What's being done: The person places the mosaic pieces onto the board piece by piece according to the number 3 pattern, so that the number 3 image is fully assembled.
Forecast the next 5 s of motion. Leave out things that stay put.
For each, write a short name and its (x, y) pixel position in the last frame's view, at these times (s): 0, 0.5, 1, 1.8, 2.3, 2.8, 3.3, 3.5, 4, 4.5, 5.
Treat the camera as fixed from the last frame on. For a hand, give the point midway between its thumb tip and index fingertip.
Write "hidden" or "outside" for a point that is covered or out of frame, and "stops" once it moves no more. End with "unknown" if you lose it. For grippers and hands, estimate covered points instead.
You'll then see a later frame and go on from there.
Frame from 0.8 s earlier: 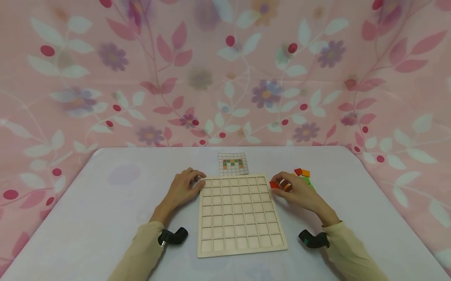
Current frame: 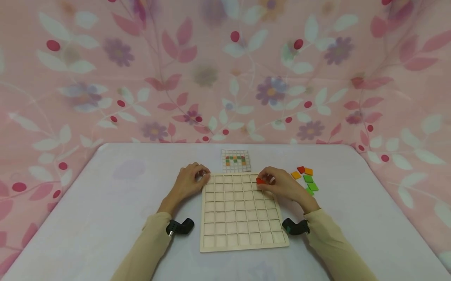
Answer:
right hand: (256, 185) (254, 187) (253, 187) (253, 188) (253, 188) (253, 188) (258, 185) (261, 183) (274, 177) (291, 171) (304, 173)

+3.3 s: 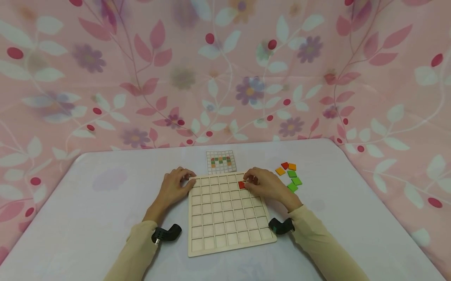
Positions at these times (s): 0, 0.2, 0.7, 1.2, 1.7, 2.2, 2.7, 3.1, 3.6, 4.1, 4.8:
green square tile: (292, 173) (292, 173) (292, 173) (292, 173) (292, 173) (292, 173) (290, 173) (291, 173) (291, 173) (287, 171) (277, 174)
right hand: (243, 184) (246, 182) (258, 175) (275, 168) (288, 168) (293, 172) (292, 176) (293, 176) (292, 176) (289, 174) (277, 177)

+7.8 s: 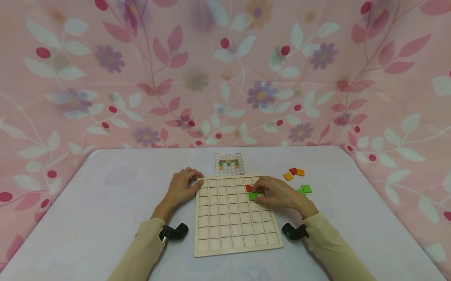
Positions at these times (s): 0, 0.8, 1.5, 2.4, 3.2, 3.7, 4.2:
right hand: (253, 199) (252, 199) (252, 199) (252, 199) (257, 193) (275, 178) (295, 167)

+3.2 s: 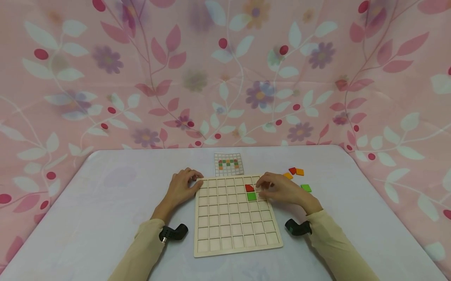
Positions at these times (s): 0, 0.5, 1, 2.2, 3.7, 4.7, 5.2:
right hand: (257, 193) (275, 178) (294, 167) (300, 172) (300, 173) (300, 172) (296, 171)

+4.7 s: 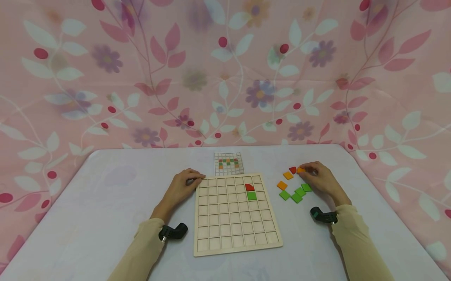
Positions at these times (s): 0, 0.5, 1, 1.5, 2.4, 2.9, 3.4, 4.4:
orange square tile: (300, 170) (296, 169) (288, 170) (281, 173) (273, 178) (268, 182) (262, 188) (255, 200)
right hand: (301, 172) (296, 171) (287, 172) (280, 175) (271, 180) (266, 185) (261, 189) (252, 203)

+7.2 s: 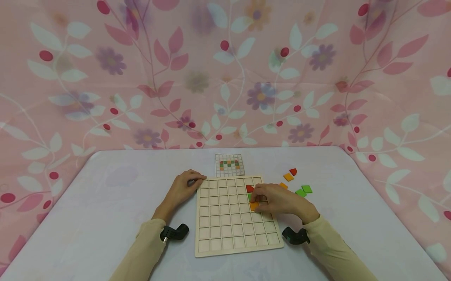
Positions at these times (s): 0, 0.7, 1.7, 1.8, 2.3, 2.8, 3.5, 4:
right hand: (253, 210) (255, 205) (271, 190) (273, 189) (284, 187) (290, 185) (300, 188) (302, 188)

